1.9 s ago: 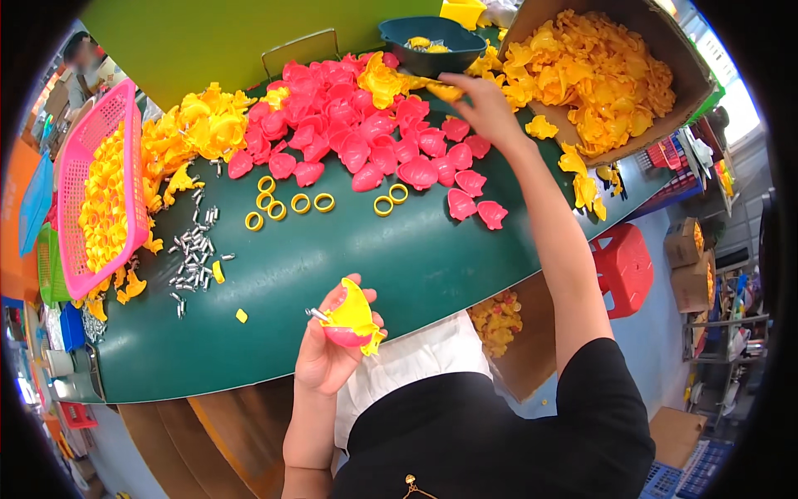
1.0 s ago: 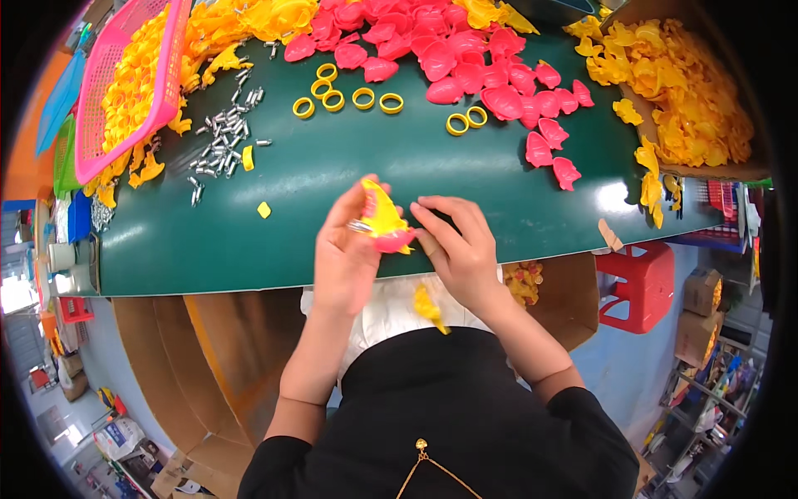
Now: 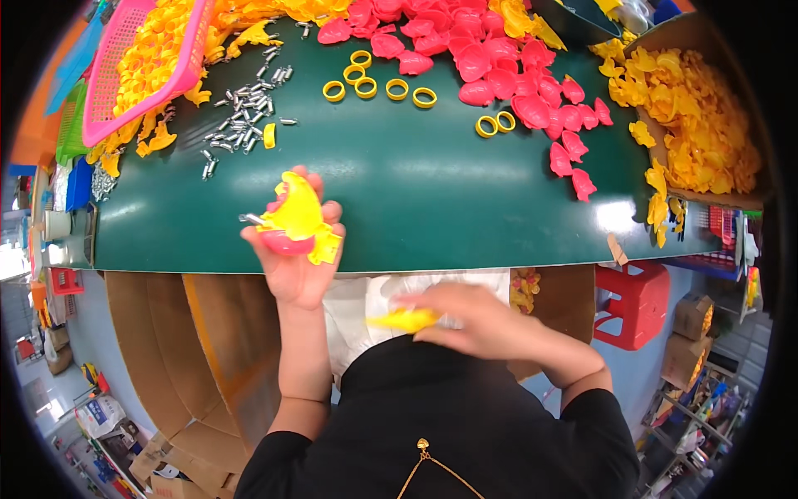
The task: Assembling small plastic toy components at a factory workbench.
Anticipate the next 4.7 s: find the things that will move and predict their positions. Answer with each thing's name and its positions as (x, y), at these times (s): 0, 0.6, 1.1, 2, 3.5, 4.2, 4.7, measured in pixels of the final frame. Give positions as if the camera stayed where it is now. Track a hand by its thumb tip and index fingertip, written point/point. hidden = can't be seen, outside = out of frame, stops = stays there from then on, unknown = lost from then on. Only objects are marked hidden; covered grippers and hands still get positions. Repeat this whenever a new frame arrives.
yellow toy half with pink belly and metal pin: (297, 218) (397, 221) (403, 230) (399, 229) (545, 141) (496, 201) (586, 172)
yellow toy shell half: (405, 321) (452, 204) (435, 225) (412, 204) (544, 149) (495, 211) (586, 180)
yellow plastic ring: (424, 97) (424, 97) (424, 97) (424, 97) (406, 83) (445, 184) (405, 158)
yellow plastic ring: (397, 89) (397, 89) (397, 89) (397, 89) hidden (409, 94) (401, 110)
left hand: (234, 232)/(303, 165) (383, 241)/(383, 176) (413, 264)/(399, 182) (372, 239)/(377, 196) (430, 117)/(423, 95) (438, 195)/(445, 162) (374, 139)/(410, 149)
right hand: (428, 321)/(411, 297) (445, 239)/(456, 183) (424, 262)/(429, 194) (420, 258)/(428, 194) (544, 159)/(555, 126) (484, 250)/(518, 172) (578, 203)/(601, 154)

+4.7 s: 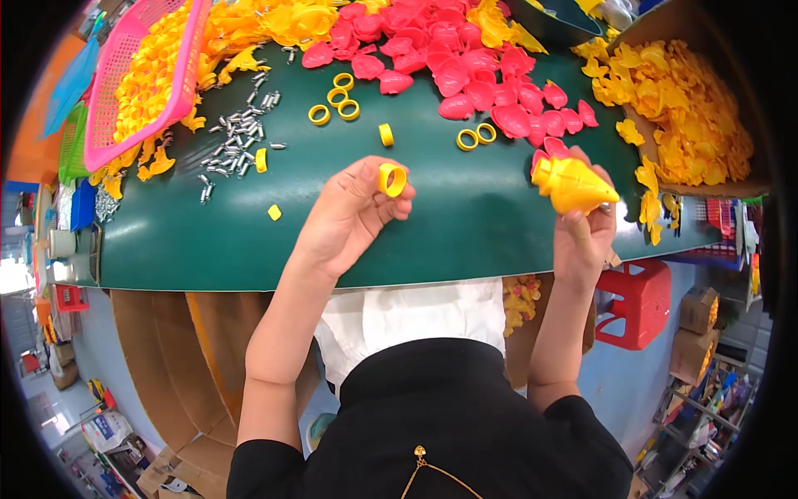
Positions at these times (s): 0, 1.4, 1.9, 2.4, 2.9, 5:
yellow toy half with pink belly and metal pin: (574, 183) (526, 197) (519, 197) (461, 207) (423, 204) hidden
yellow toy shell half: (574, 191) (526, 201) (519, 203) (460, 216) (422, 216) hidden
yellow plastic ring: (393, 180) (368, 317) (385, 327) (431, 221) hidden hidden
heap of pink plastic pieces: (449, 56) (449, 56) (449, 56) (449, 56) (449, 56) (416, 62)
left hand: (363, 162)/(399, 170) (368, 311)/(358, 287) (380, 323)/(387, 313) (396, 216)/(409, 192) (406, 224)/(402, 198) (387, 112)/(410, 97)
right hand: (566, 215)/(590, 164) (518, 210)/(541, 177) (512, 213)/(533, 174) (465, 231)/(469, 179) (424, 237)/(427, 192) (467, 80)/(467, 75)

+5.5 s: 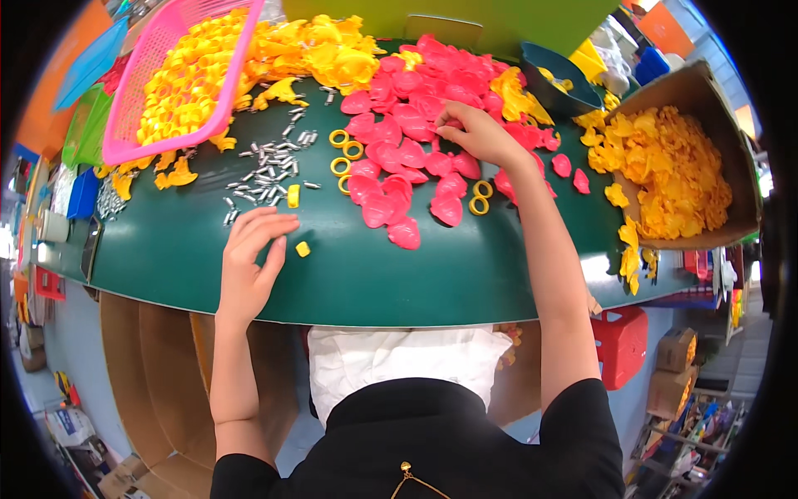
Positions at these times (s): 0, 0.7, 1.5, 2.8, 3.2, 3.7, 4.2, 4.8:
yellow toy half with metal pin: (222, 141) (221, 133) (349, 249) (409, 287) (413, 287) (418, 289) (431, 297) (450, 276)
heap of pink plastic pieces: (424, 125) (427, 131) (426, 149) (437, 171) (437, 171) (437, 171) (445, 147) (446, 149)
left hand: (284, 241)/(296, 227) (223, 154)/(236, 131) (315, 247)/(322, 231) (402, 308)/(408, 303) (403, 306)/(409, 303) (404, 310)/(413, 306) (415, 314)/(421, 302) (428, 298)/(442, 286)
right hand: (446, 135)/(446, 129) (451, 113)/(446, 103) (450, 137)/(447, 126) (429, 277)/(439, 276) (433, 276)/(447, 277) (435, 287)/(434, 269) (451, 162)/(456, 155) (481, 265)/(483, 255)

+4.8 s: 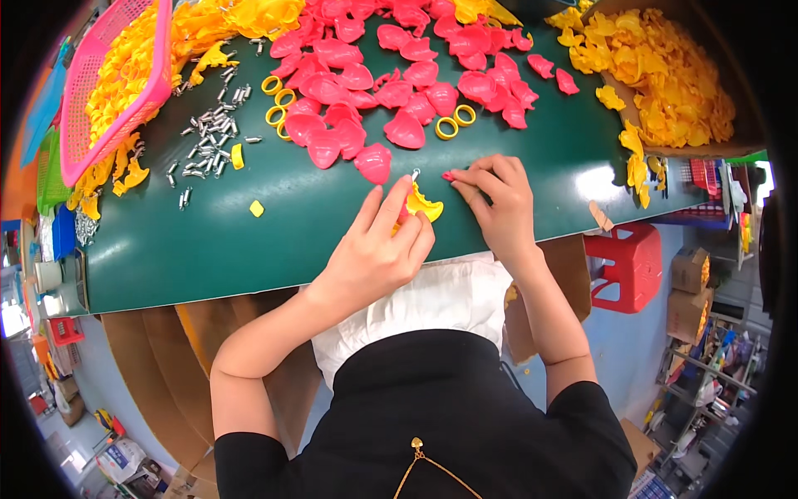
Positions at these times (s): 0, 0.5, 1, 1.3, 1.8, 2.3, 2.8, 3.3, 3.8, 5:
yellow toy half with metal pin: (420, 205) (414, 206) (446, 251) (469, 237) (451, 216) (442, 217) (427, 218) (429, 212) (426, 221) (425, 221)
pink belly piece: (403, 212) (405, 213) (428, 248) (457, 264) (446, 242) (451, 245) (444, 245) (436, 244) (434, 249) hidden
small pink spine strip: (449, 176) (424, 195) (443, 207) (458, 217) (440, 199) (447, 205) (430, 207) (427, 200) (436, 207) (436, 207)
yellow toy shell half: (610, 97) (610, 97) (610, 97) (605, 97) (529, 146) (480, 219) (452, 220) (467, 224) (458, 222) (458, 222)
left hand: (404, 235)/(416, 218) (410, 228)/(415, 218) (401, 231)/(432, 197) (451, 251)/(463, 199) (443, 243)/(439, 176) (461, 256)/(437, 171) (445, 252)/(428, 175) stops
right hand: (460, 187)/(459, 174) (440, 212)/(435, 195) (468, 221)/(463, 207) (601, 97)/(608, 82) (545, 171)/(557, 144) (468, 251)/(480, 186) (445, 253)/(453, 193) (453, 261)/(466, 186) (445, 258)/(453, 190) (443, 262)/(452, 191)

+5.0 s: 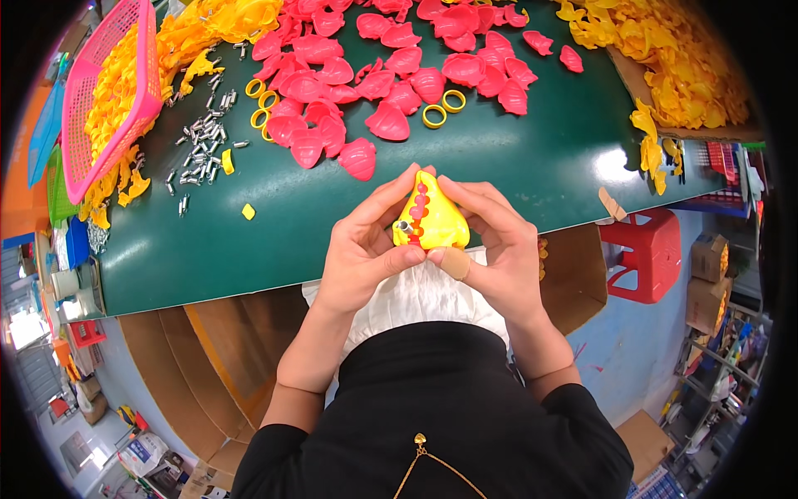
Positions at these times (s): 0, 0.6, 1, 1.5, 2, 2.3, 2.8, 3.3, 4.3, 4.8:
yellow toy half with metal pin: (408, 217) (404, 209) (403, 215) (405, 217) (406, 217) (407, 207) (401, 241) (454, 204) (448, 187) (499, 226)
pink belly piece: hidden (421, 238) (414, 244) (417, 247) (419, 250) (425, 226) (401, 227) hidden hidden hidden
small pink spine strip: (419, 202) (412, 195) (408, 199) (415, 203) (416, 201) (395, 182) (425, 193) (452, 204) (448, 187) (501, 232)
yellow toy shell half: (443, 217) (437, 207) (445, 215) (437, 216) (435, 216) (426, 200) (402, 202) (454, 218) (435, 208) (490, 247)
right hand: (429, 260)/(436, 183) (429, 249)/(427, 175) (438, 260)/(441, 179) (429, 259)/(433, 179) (429, 257)/(431, 183) (410, 252)/(418, 172) (415, 265)/(418, 202) (453, 241)/(462, 171) (449, 224)/(448, 172) (497, 248)/(497, 209)

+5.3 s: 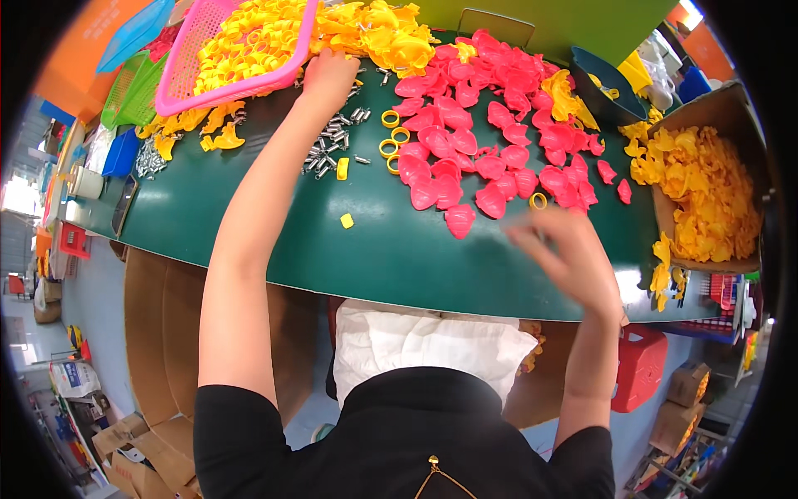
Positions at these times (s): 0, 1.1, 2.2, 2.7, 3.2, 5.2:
yellow toy half with metal pin: (329, 60) (407, 246) (420, 278) (424, 278) (423, 276) (459, 251)
pink belly piece: hidden (421, 152) (430, 260) (425, 266) (430, 259) hidden
heap of pink plastic pieces: (484, 122) (484, 122) (484, 122) (484, 122) (484, 122) (501, 130)
left hand: (338, 74)/(349, 62) (407, 272)/(415, 254) (418, 296)/(427, 286) (417, 298)/(427, 286) (416, 299)/(429, 283) (421, 237)/(450, 226)
right hand: (517, 239)/(513, 228) (419, 155)/(421, 149) (441, 262)/(445, 256) (437, 270)/(443, 259) (440, 262)/(447, 256) (488, 151)/(488, 144)

